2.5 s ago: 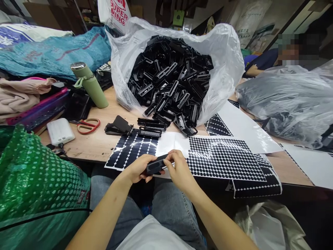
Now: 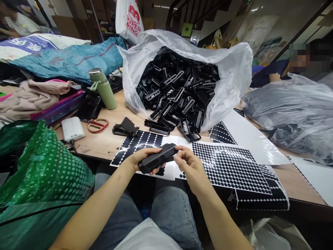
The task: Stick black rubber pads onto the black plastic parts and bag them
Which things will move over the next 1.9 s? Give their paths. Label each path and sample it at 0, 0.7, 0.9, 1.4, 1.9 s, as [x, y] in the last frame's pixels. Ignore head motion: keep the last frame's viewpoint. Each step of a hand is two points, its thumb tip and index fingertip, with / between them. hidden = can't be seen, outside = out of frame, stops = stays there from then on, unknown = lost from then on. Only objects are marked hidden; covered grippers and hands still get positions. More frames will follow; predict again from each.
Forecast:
black plastic part: [158, 158] [160, 169] [160, 170] [162, 167] [162, 166]
oblong black rubber pad: [171, 157] [158, 170] stops
left hand: [161, 149]/[166, 159] [167, 158]/[169, 170] [167, 159]/[169, 170] [167, 158]/[170, 170] [165, 157]/[169, 169]
right hand: [177, 155]/[177, 161] [166, 167]/[165, 174] [166, 168]/[166, 173] [171, 164]/[175, 163] [193, 155]/[193, 158]

